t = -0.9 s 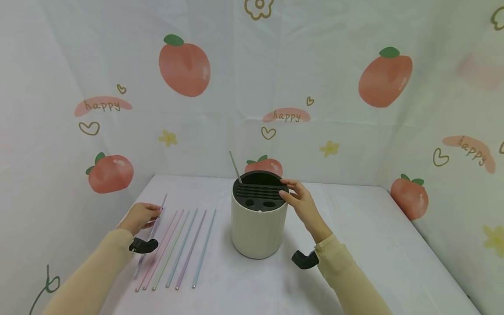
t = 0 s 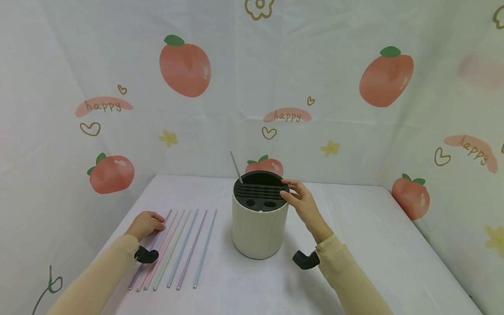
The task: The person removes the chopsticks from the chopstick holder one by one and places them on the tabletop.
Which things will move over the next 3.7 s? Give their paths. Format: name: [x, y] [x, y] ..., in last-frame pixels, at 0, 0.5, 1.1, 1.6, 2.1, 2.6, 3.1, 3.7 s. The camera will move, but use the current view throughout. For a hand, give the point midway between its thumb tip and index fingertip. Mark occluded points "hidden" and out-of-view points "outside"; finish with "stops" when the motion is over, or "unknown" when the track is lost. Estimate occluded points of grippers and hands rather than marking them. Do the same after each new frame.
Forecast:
white chopstick: [237, 168] [237, 168] [237, 168] [238, 169] [219, 142] [155, 162] [140, 232] [142, 248]
left hand: [159, 227] [160, 224] [212, 174] [236, 171] [208, 127] [149, 135] [147, 207] [150, 224]

